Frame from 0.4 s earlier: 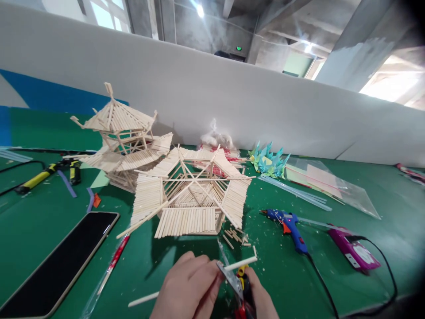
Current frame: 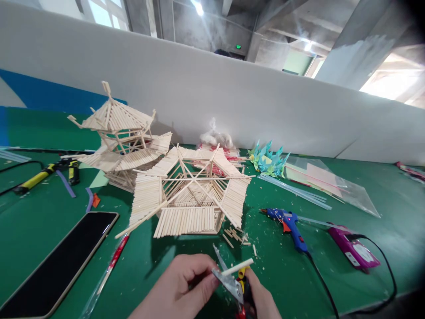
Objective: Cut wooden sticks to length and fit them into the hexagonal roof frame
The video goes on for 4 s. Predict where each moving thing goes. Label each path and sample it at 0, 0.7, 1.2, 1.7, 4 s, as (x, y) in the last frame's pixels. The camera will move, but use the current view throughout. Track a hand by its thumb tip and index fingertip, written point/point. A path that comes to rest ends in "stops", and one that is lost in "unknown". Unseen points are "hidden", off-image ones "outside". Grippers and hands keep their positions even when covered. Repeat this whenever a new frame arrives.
scissors with red and yellow handles: (239, 291) (241, 290) (242, 291) (242, 293) (274, 247)
long wooden stick: (207, 279) (196, 282) (204, 278) (204, 280) (148, 282)
left hand: (219, 274)/(224, 294) (220, 272)/(226, 287) (221, 270)/(224, 291) (222, 270)/(227, 292) (205, 274)/(211, 282)
right hand: (235, 302)/(231, 283) (235, 311)/(231, 281) (235, 311)/(234, 284) (235, 314)/(234, 287) (247, 259)/(243, 272)

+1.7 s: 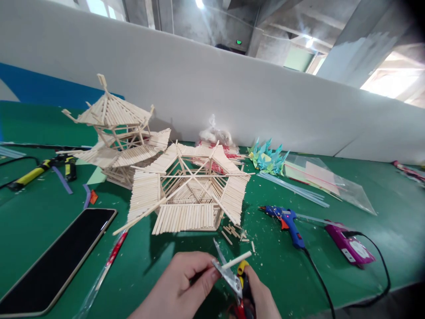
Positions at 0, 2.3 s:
scissors with red and yellow handles: (240, 288) (272, 244)
long wooden stick: (203, 276) (147, 278)
left hand: (221, 267)/(226, 288) (204, 270)/(209, 278)
right hand: (233, 308)/(232, 282) (246, 256)/(242, 268)

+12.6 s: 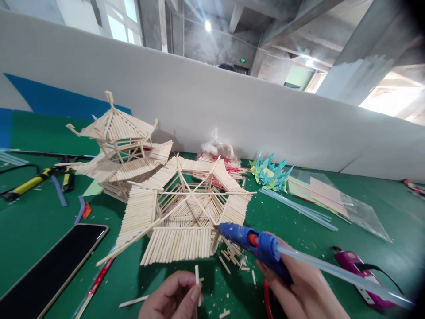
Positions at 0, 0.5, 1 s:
blue hot glue gun: (260, 245) (317, 229) (290, 242)
right hand: (266, 271)/(255, 243) (310, 247)/(311, 254) (294, 246)/(297, 239)

